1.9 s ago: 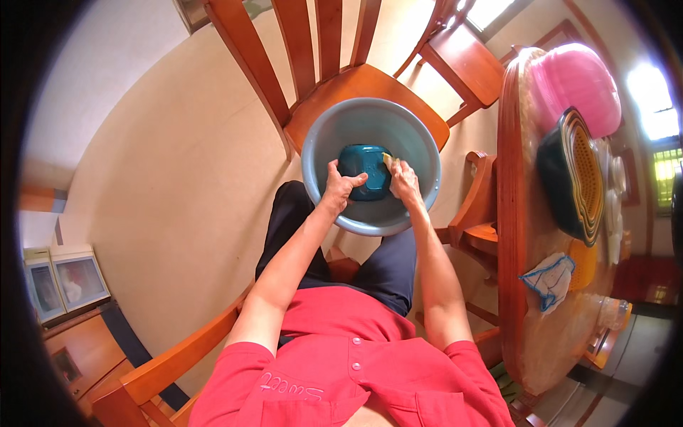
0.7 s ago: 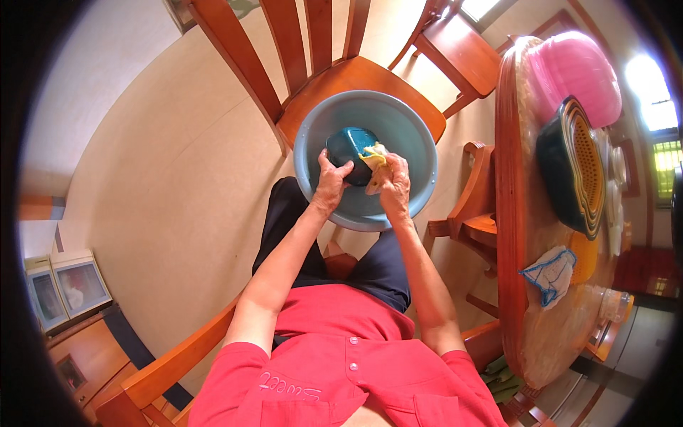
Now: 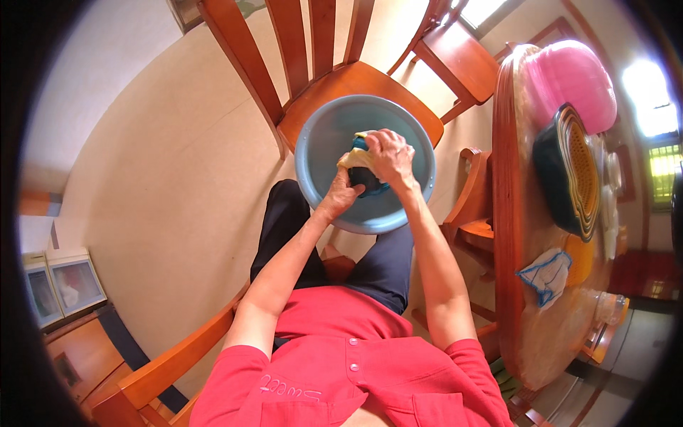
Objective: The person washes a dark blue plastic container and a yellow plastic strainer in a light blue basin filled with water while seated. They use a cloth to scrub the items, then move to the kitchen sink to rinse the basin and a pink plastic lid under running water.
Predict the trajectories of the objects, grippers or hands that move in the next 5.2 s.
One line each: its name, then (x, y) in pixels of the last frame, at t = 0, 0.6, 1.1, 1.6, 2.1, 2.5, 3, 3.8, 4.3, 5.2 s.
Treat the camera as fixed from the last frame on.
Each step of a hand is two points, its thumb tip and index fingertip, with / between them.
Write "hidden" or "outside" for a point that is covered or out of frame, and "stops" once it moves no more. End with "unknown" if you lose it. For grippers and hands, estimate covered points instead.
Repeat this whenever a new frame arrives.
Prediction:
dark blue plastic container: (365, 171) (360, 168) (357, 165) (355, 166) (354, 166) (354, 170) (360, 168) (370, 152) (372, 152) (371, 172)
pale yellow washcloth: (359, 156) (366, 150) (370, 177) (376, 176) (362, 162) (372, 151) (392, 176) stops
white cloth with blue trim: (545, 276) (545, 276) (545, 276) (545, 276) (545, 276) (545, 276) (545, 276) (546, 264) (540, 255) (384, 155)
left hand: (365, 188)/(353, 151) (355, 185)/(339, 156) (356, 166)/(329, 163) (354, 168)/(330, 169) (355, 170)/(341, 166) (353, 170)/(328, 168) (358, 171)/(330, 162) (373, 176)/(348, 148) (375, 178)/(350, 151) (379, 179)/(368, 162)
right hand: (368, 147)/(367, 142) (379, 138)/(380, 135) (377, 174)/(386, 173) (377, 184)/(386, 171) (351, 176)/(349, 164) (373, 149)/(375, 142) (394, 183)/(395, 172) (537, 264)/(545, 258) (546, 257)/(549, 257) (363, 172)/(378, 162)

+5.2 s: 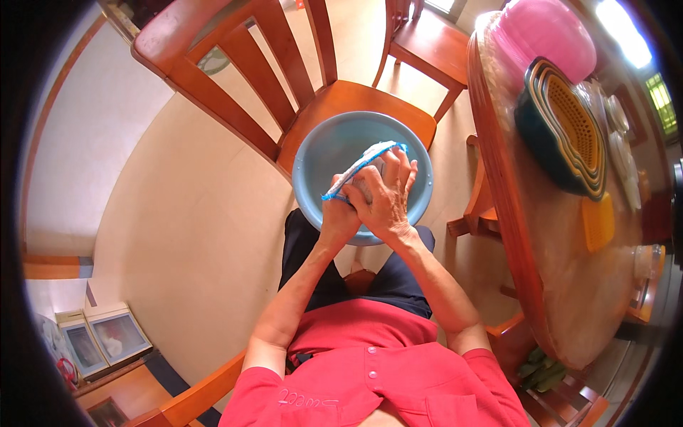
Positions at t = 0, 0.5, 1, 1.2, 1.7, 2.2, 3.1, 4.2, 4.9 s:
dark blue plastic container: (361, 186) (364, 184) (354, 180) (347, 178) (333, 163) (337, 173) (353, 177) (368, 169) (351, 190)
white cloth with blue trim: (363, 168) (376, 148) (370, 151) (373, 163) (364, 159) (352, 156) (373, 150) (413, 173) (361, 175)
left hand: (370, 191)/(356, 177) (375, 203)/(354, 184) (351, 188)/(335, 163) (332, 180)/(326, 166) (324, 171)/(327, 165) (321, 163)/(332, 153) (325, 158)/(333, 156) (339, 173)/(318, 154) (330, 183)/(324, 169)
right hand: (350, 188)/(361, 175) (381, 162)/(383, 150) (384, 156)/(381, 146) (384, 174)/(388, 155) (350, 188)/(350, 166) (342, 181)/(337, 166) (380, 149)/(375, 142) (399, 176)/(400, 156) (345, 206)/(355, 172)

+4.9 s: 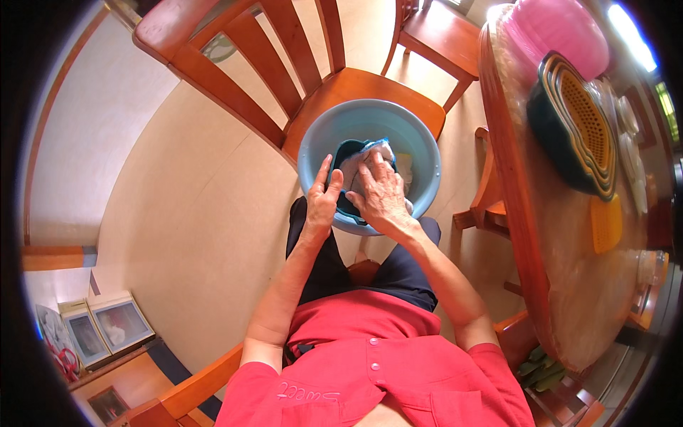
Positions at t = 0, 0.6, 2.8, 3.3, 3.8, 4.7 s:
dark blue plastic container: (357, 179) (368, 179) (353, 184) (353, 179) (351, 192) (358, 182)
white cloth with blue trim: (368, 164) (375, 195) (352, 169) (354, 201) (360, 182) (378, 168)
left hand: (336, 171)/(330, 157) (334, 168)/(336, 157) (324, 164)/(329, 156) (323, 162)/(324, 154) (331, 165)/(328, 157) (342, 170)/(328, 147)
right hand: (351, 196)/(362, 161) (353, 206)/(339, 198) (353, 186)/(352, 166) (341, 210)/(328, 200) (365, 193)/(355, 185) (376, 184)/(388, 173)

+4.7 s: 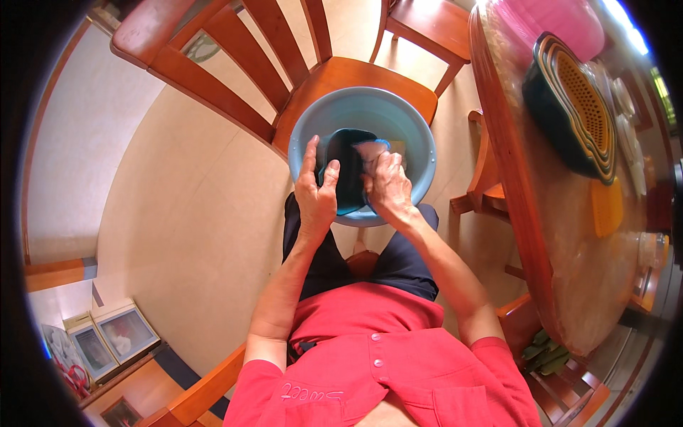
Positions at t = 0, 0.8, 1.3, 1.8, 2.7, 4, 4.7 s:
dark blue plastic container: (350, 172) (348, 161) (355, 162) (347, 152) (398, 132) (590, 100) (582, 99)
white cloth with blue trim: (370, 157) (340, 192) (339, 194) (387, 134) (571, 189) (575, 208) (575, 208)
left hand: (333, 160)/(317, 138) (326, 151)/(315, 133) (323, 151)/(316, 139) (310, 136)/(310, 126) (348, 110)/(355, 102) (355, 178)/(352, 177) (360, 196)/(355, 189)
right hand: (369, 173)/(381, 161) (349, 203)/(345, 199) (347, 201)/(342, 203) (405, 142)/(397, 133) (580, 207)/(584, 190) (603, 136)/(609, 117) (623, 170)/(632, 161)

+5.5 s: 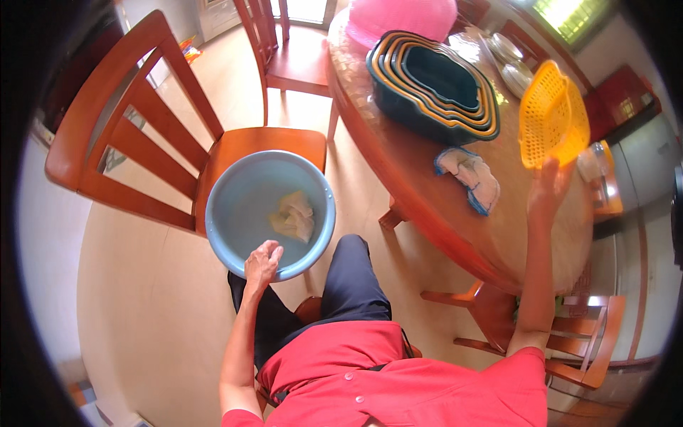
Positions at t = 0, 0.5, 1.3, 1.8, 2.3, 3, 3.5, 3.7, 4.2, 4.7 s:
pale yellow washcloth: (292, 217) (287, 221) (280, 228) (273, 243) (278, 245) (275, 224) (273, 226) (272, 224) (277, 217) (274, 217)
small yellow plastic strainer: (553, 117) (273, 227) (267, 221) (275, 218) (276, 220) (270, 216) stops
left hand: (280, 248)/(274, 244) (263, 239)/(266, 221) (265, 221)/(247, 212) (251, 215)/(250, 213) (258, 216)/(254, 212) (263, 233)/(240, 215) (259, 235)/(245, 218) (260, 230)/(239, 220) (256, 233)/(238, 212) (258, 237)/(239, 215)
right hand: (547, 155)/(557, 139) (302, 209)/(276, 218) (275, 221)/(280, 208) (268, 251)/(261, 248) (272, 247)/(269, 242) (284, 243)/(273, 240) (286, 245)/(272, 243) (286, 235)/(278, 231) stops

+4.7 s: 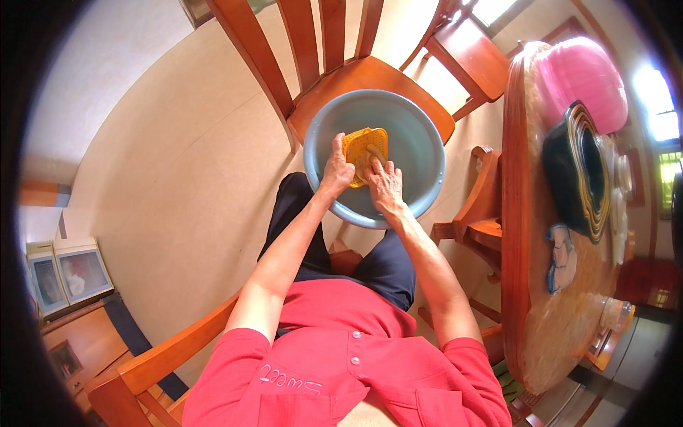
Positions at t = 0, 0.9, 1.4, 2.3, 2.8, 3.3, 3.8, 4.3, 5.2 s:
pale yellow washcloth: (371, 159) (373, 163) (371, 158) (376, 155) (400, 160) (379, 148) (371, 157) (371, 155) (376, 161)
small yellow plastic strainer: (364, 156) (364, 160) (366, 155) (368, 147) (371, 153) (351, 154) (355, 155) (354, 161) (360, 170)
left hand: (346, 166)/(341, 135) (347, 164)/(344, 134) (358, 169)/(344, 139) (367, 177)/(369, 155) (366, 167)/(355, 163) (340, 159)/(331, 150) (356, 157)/(344, 155) (357, 164)/(344, 160) (359, 174)/(351, 164)
right hand: (373, 181)/(367, 174) (372, 184)/(368, 178) (370, 184)/(363, 174) (378, 179)/(373, 169) (390, 181)/(398, 160) (369, 168)/(372, 153) (377, 166)/(378, 154) (374, 170)/(373, 157) (375, 173)/(376, 164)

